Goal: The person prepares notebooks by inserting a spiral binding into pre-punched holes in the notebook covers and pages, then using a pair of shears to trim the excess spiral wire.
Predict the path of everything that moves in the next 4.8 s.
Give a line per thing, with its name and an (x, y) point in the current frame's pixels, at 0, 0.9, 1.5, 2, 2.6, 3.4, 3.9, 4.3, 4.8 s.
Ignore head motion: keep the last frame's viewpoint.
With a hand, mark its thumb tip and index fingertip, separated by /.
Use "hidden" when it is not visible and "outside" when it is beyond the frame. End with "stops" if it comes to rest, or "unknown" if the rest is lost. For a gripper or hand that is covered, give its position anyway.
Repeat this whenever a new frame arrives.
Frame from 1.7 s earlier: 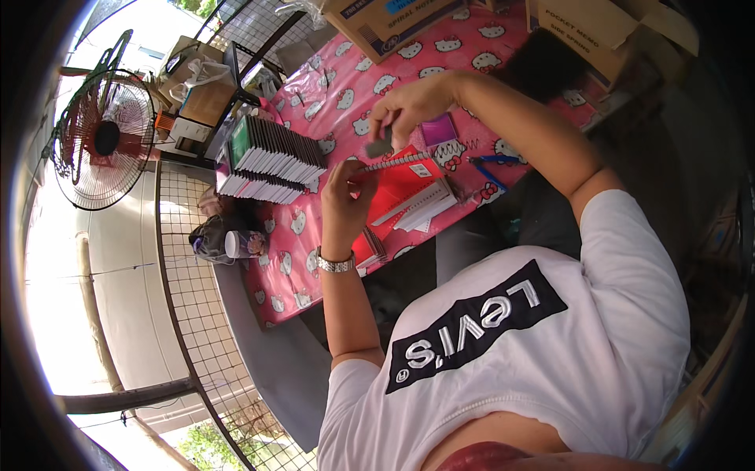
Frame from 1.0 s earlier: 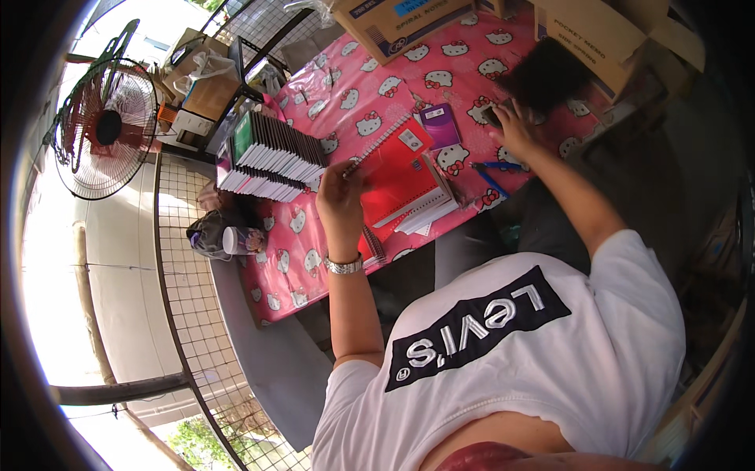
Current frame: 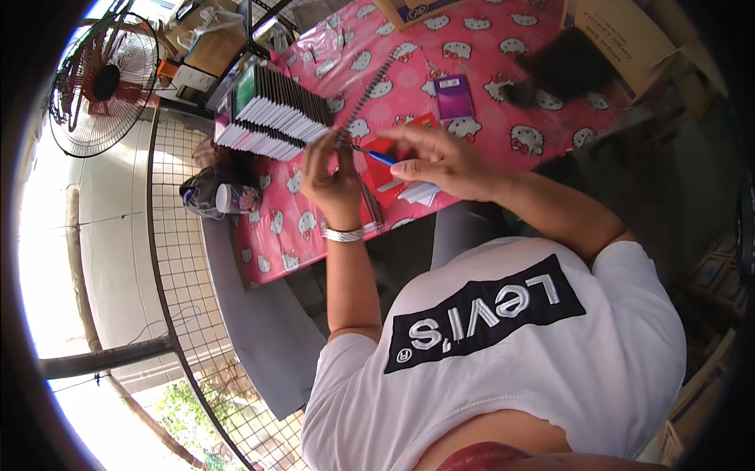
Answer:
blue-handled shears: (385, 160) (506, 155) stops
red notebook: (368, 104) (350, 207) (373, 214) stops
red notebook: (383, 174) (383, 174) (414, 142) (413, 144) (416, 144) (431, 140) stops
black spiral wire: hidden hidden hidden (461, 156) (442, 118) (461, 125) (463, 127) (463, 124) (455, 132)
left hand: (343, 141)/(337, 129) (347, 203)/(331, 188) (425, 167)/(426, 149) (410, 156)/(415, 142) (399, 144)/(406, 128) (425, 132)/(423, 124) (426, 133)/(426, 123) (425, 132)/(426, 122) (431, 140)/(433, 118)
right hand: (395, 168)/(377, 150) (553, 84)/(559, 75) (555, 67)/(555, 55) (460, 172)/(447, 149) (451, 125)/(437, 110) (472, 123)/(451, 117) (469, 124)/(451, 118) (466, 118)/(450, 112) (465, 136)/(450, 113)

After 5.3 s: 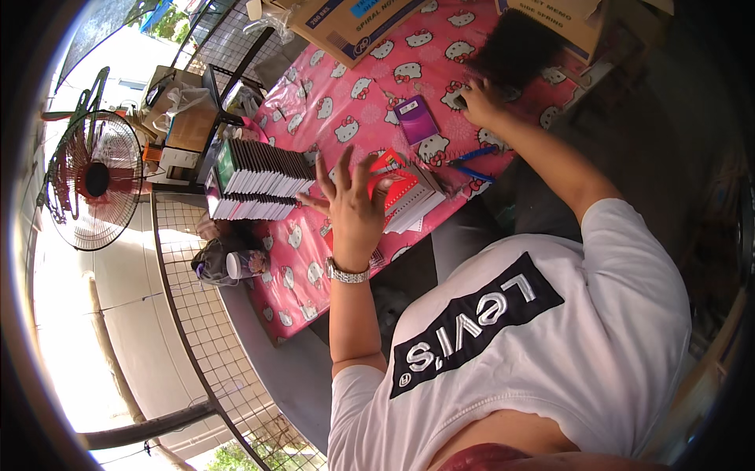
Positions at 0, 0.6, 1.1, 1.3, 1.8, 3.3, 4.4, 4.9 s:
dark green rubber pad: (464, 99) (386, 137) (359, 156) (355, 157) (463, 105) (467, 99) stops
red notebook: (380, 177) (380, 186) (378, 183) (380, 182) (367, 158) (332, 236) stops
black spiral wire: (399, 168) (394, 163) (379, 161) (376, 162) (356, 142) hidden hidden hidden
left hand: (380, 174)/(371, 163) (366, 177)/(356, 166) (355, 181)/(346, 172) (356, 178)/(345, 171) (337, 177)/(335, 171) (321, 268)/(317, 270) (392, 203)/(392, 183) (377, 192)/(375, 177)
right hand: (458, 112)/(466, 92) (394, 122)/(362, 140) (371, 145)/(351, 150) (376, 152)/(361, 153) (475, 121)/(463, 92) (476, 170)/(464, 145) (482, 92)/(470, 69) (422, 202)/(412, 176)

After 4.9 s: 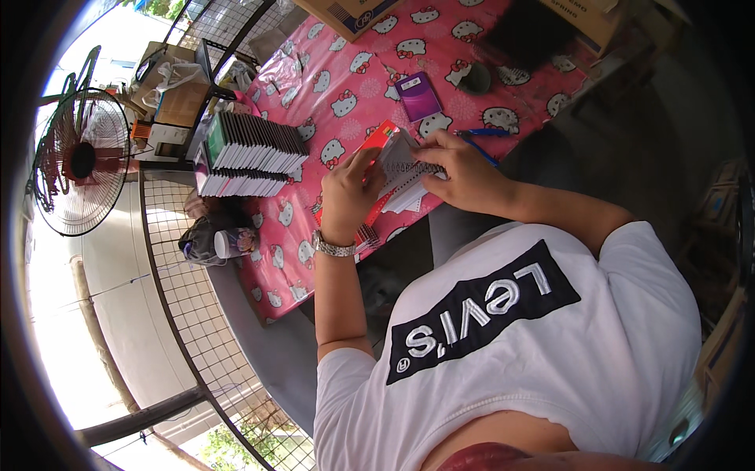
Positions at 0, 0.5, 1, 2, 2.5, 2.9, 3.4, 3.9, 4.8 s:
dark green rubber pad: (475, 79) (475, 79) (475, 79) (475, 79) (466, 81) (434, 96) (397, 120) (374, 107) (470, 83)
red notebook: (375, 161) (374, 155) (382, 156) (392, 154) (382, 153) (387, 159) (388, 158) (385, 163) (377, 108)
black spiral wire: (413, 167) (430, 126) (408, 133) (407, 136) (404, 140) (414, 142) (407, 138) (388, 139) (375, 103)
left hand: (378, 168)/(377, 152) (355, 155)/(359, 136) (375, 148)/(366, 141) (392, 146)/(383, 128) (386, 151)/(374, 136) (402, 152)/(383, 135) (396, 152)/(376, 135) (367, 152)/(351, 142) (362, 137)/(354, 130)
right hand: (426, 180)/(417, 153) (432, 108)/(421, 119) (414, 122)/(392, 120) (401, 139)/(395, 113) (460, 92)/(458, 77) (422, 98)/(390, 112) (419, 129)/(400, 119) (377, 123)/(357, 127) (478, 137)/(479, 115)

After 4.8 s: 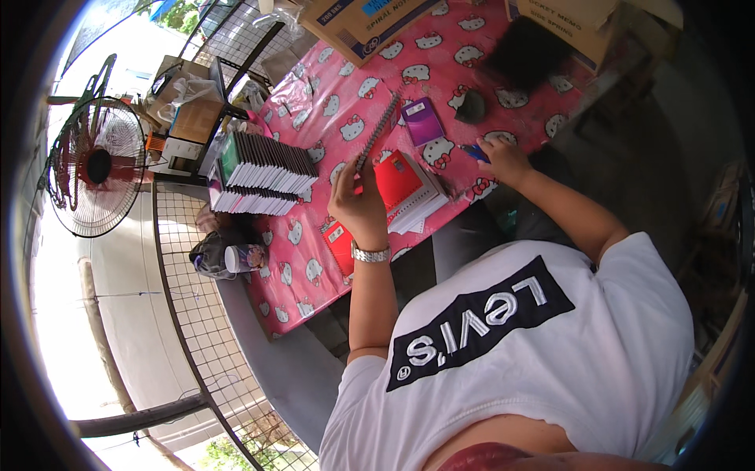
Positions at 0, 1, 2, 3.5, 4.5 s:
blue-handled shears: (478, 153) (465, 198) (396, 192) (477, 164) (477, 164)
red notebook: (380, 134) (388, 150) (372, 154) (336, 232) (336, 232)
black spiral wire: (379, 130) (388, 145) (371, 147) hidden hidden
left hand: (367, 161)/(359, 155) (376, 179)/(367, 169) (364, 187)/(355, 173) (345, 209)/(330, 197) (390, 192)/(396, 180)
right hand: (479, 159)/(479, 138) (469, 199)/(461, 174) (409, 212)/(394, 176) (508, 79)/(506, 74) (437, 192)/(422, 176)

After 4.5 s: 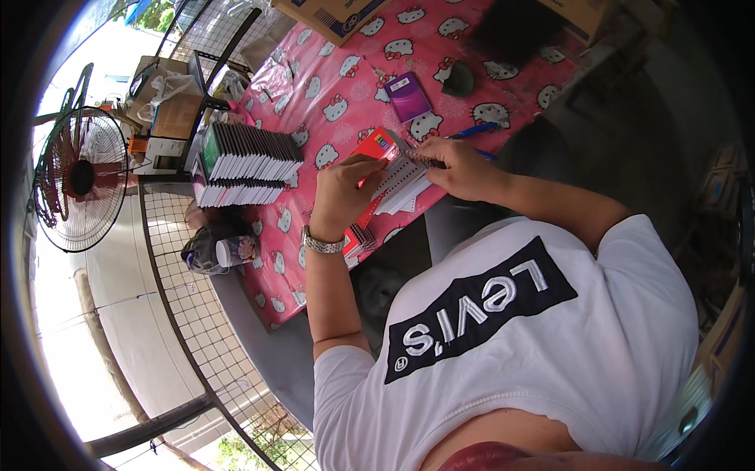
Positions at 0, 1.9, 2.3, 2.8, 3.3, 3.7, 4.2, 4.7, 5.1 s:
dark green rubber pad: (458, 80) (458, 80) (458, 80) (393, 130) (368, 117) (349, 121) (352, 133) (451, 75) (451, 75)
blue-handled shears: (475, 137) (475, 137) (475, 137) (475, 137) (475, 137) (475, 137) (475, 137) (466, 143) (387, 154)
red notebook: (372, 162) (385, 152) (378, 163) (381, 163) (375, 167) (373, 168) (373, 168) (355, 123) (356, 109)
black spiral wire: (419, 158) (397, 135) (397, 146) (397, 144) (387, 143) (381, 146) (372, 145) (354, 113) (360, 104)
left hand: (377, 173)/(383, 160) (381, 145)/(373, 132) (375, 158)/(371, 144) (383, 158)/(366, 146) (347, 165)/(339, 152) (347, 165)/(339, 152) (344, 167)/(336, 154) (338, 160)/(334, 156) (352, 154)/(343, 144)
right hand: (427, 170)/(411, 153) (415, 138)/(396, 127) (414, 105)/(406, 89) (405, 123)/(380, 129) (381, 120)/(356, 126) (364, 126)/(345, 131) (371, 123)/(362, 124) (474, 156)/(469, 126) (412, 171)/(392, 135)

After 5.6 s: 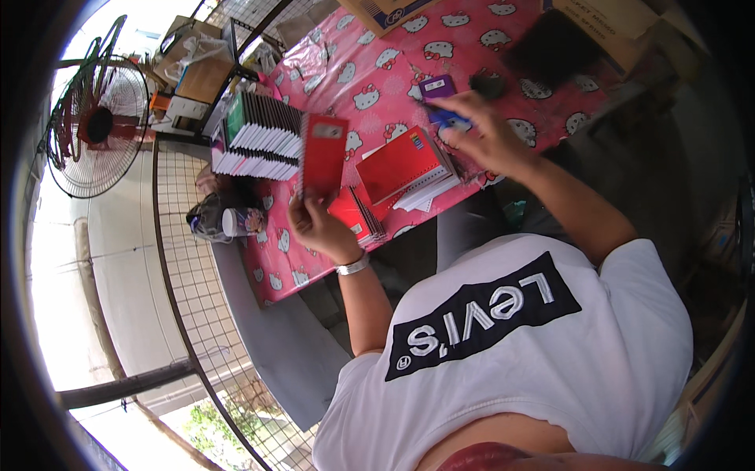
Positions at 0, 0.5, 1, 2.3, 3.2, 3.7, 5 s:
blue-handled shears: (446, 118) (508, 142) (508, 142) (508, 142) (508, 142) (508, 142) hidden
red notebook: (322, 157) (350, 203) stops
red notebook: (398, 164) (398, 164) (414, 145) (414, 148) (423, 138) (431, 139) (438, 142)
black spiral wire: (302, 157) (364, 208) hidden hidden hidden hidden hidden
black spiral wire: hidden hidden hidden (463, 144) (439, 124) (441, 126) (436, 137)
left hand: (317, 190)/(312, 188) (344, 237)/(336, 238) (421, 177)/(422, 161) (412, 167)/(413, 149) (399, 156)/(398, 138) (392, 151)/(400, 133) (414, 149)/(411, 134)
right hand: (451, 136)/(439, 107) (522, 96)/(526, 84) (523, 69)/(517, 55) (453, 141)/(437, 125) (443, 119)/(425, 114) (451, 121)/(424, 119) (432, 145)/(423, 122)

